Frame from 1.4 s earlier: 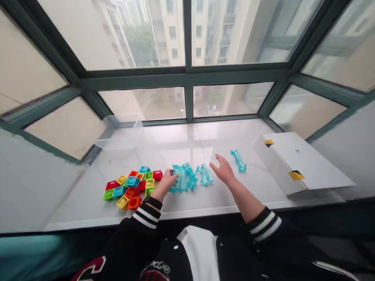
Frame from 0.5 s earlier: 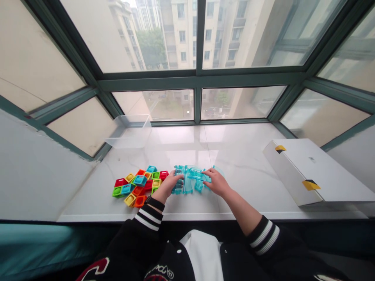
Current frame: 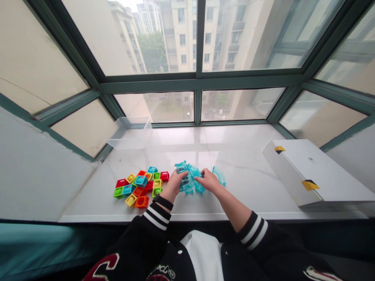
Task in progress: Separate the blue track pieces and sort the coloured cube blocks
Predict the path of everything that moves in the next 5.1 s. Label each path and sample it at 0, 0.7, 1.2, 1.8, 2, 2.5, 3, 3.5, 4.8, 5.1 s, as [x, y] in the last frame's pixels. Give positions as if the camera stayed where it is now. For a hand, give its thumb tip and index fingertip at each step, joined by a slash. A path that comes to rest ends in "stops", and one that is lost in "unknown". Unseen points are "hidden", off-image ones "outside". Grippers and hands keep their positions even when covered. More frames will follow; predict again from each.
pile of translucent blue track pieces: [189, 179] [194, 177] [194, 178] [194, 177] [194, 177] [196, 176] [201, 176] [199, 174] [199, 183] [196, 183]
left hand: [190, 171]/[185, 169] [195, 171]/[190, 169] [195, 172]/[188, 169] [193, 168]/[188, 163] [192, 167]/[188, 165] [185, 161]/[184, 165] [193, 167]/[195, 168] [194, 171]/[189, 163] [195, 179]/[192, 170] [189, 178]/[191, 168]
right hand: [195, 178]/[201, 176] [201, 172]/[198, 174] [208, 171]/[206, 171] [195, 185]/[197, 173] [194, 184]/[196, 172] [196, 177]/[196, 176] [199, 167]/[199, 160] [196, 160]/[196, 159] [205, 175]/[205, 169] [201, 176]/[201, 171]

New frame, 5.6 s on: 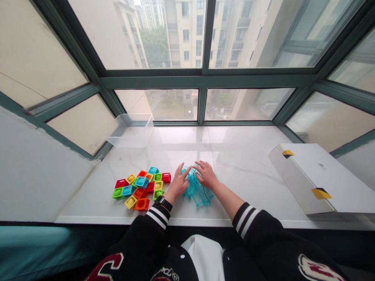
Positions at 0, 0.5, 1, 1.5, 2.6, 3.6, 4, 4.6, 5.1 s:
pile of translucent blue track pieces: [197, 188] [197, 188] [198, 190] [186, 191] [176, 192] [187, 206] stops
cluster of coloured cube blocks: [141, 187] [141, 187] [141, 187] [136, 189] [122, 190] stops
left hand: [186, 179]/[191, 167] [188, 180]/[182, 169] [189, 180]/[182, 168] [180, 183]/[175, 172] [168, 179]/[167, 172] [187, 185]/[185, 190] [200, 167]/[198, 170] [196, 156]/[196, 161] [198, 163]/[197, 170]
right hand: [197, 173]/[193, 167] [203, 176]/[201, 169] [203, 186]/[203, 174] [194, 187]/[193, 176] [200, 188]/[199, 177] [220, 191]/[216, 187] [167, 217]/[177, 212] [173, 222]/[179, 223] [161, 246]/[170, 243]

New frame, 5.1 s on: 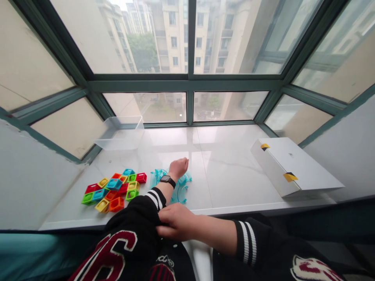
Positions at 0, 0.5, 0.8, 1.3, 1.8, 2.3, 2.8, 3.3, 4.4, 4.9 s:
pile of translucent blue track pieces: [174, 186] [174, 186] [174, 186] [173, 184] [185, 185] [183, 186] [181, 183] stops
curved translucent blue track piece: hidden hidden hidden hidden hidden hidden [195, 198] [205, 194] [216, 188] [216, 183]
left hand: [188, 159]/[187, 166] [171, 144]/[175, 150] [162, 170]/[161, 167] [166, 182]/[165, 172] [179, 184]/[178, 176] [173, 190]/[173, 182] [186, 200]/[188, 195] [189, 207]/[194, 203] [209, 192]/[211, 186] [217, 196]/[216, 188]
right hand: [153, 233]/[162, 229] [154, 245]/[166, 236] [195, 186]/[193, 186] [178, 183]/[180, 172] [192, 186]/[192, 176] [198, 180]/[197, 173] [206, 202]/[200, 194] [208, 202]/[210, 200] [215, 197]/[214, 189] [220, 196]/[217, 195]

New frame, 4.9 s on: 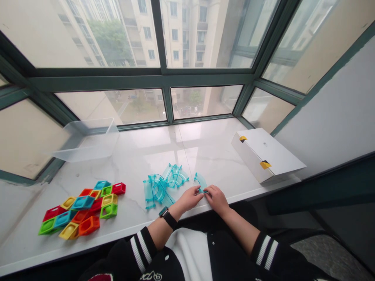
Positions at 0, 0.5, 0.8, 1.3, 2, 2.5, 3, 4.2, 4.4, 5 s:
curved translucent blue track piece: [200, 182] [208, 163] stops
left hand: [203, 195]/[202, 186] [166, 183]/[170, 180] [144, 196]/[146, 191] [142, 197]/[138, 190] [144, 196]/[140, 189] [147, 196]/[143, 188] [148, 196]/[143, 188] [175, 197]/[178, 197] [173, 195]/[177, 194] [174, 197]/[180, 188]
right hand: [206, 193]/[203, 193] [211, 172]/[209, 172] [210, 168]/[207, 168] [210, 168]/[208, 168] [211, 168]/[209, 166] [182, 192]/[178, 184] [178, 188]/[176, 185] [202, 175]/[202, 178] [202, 181]/[205, 185] [200, 192]/[204, 194]

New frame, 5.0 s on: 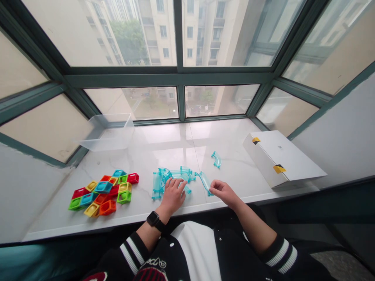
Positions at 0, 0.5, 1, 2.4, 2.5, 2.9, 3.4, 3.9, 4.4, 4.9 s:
wavy translucent blue track piece: [204, 183] [188, 189] [185, 185] [230, 157] stops
left hand: [183, 191]/[189, 184] [185, 181]/[191, 177] [184, 181]/[184, 174] [159, 188]/[158, 182] [160, 188]/[159, 182] stops
right hand: [209, 189]/[213, 192] [194, 197]/[197, 199] [195, 197]/[193, 192] [232, 165]/[232, 166] stops

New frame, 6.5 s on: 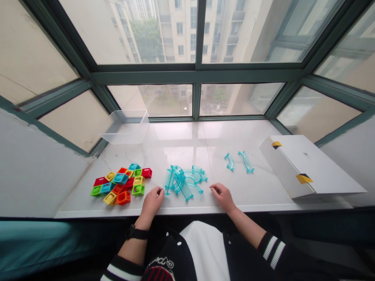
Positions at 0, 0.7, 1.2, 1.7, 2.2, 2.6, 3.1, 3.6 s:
straight translucent blue track piece: [196, 171] [199, 166] [219, 164] [212, 162] stops
left hand: [163, 191]/[163, 195] [198, 180]/[196, 184] [221, 174]/[217, 172] [219, 172]/[208, 166] [220, 176]/[210, 167] [221, 176]/[209, 166] [220, 176]/[207, 165] [217, 177]/[205, 166]
right hand: [212, 188]/[210, 190] [205, 187]/[201, 179] [224, 174]/[221, 172] [218, 173]/[216, 166] stops

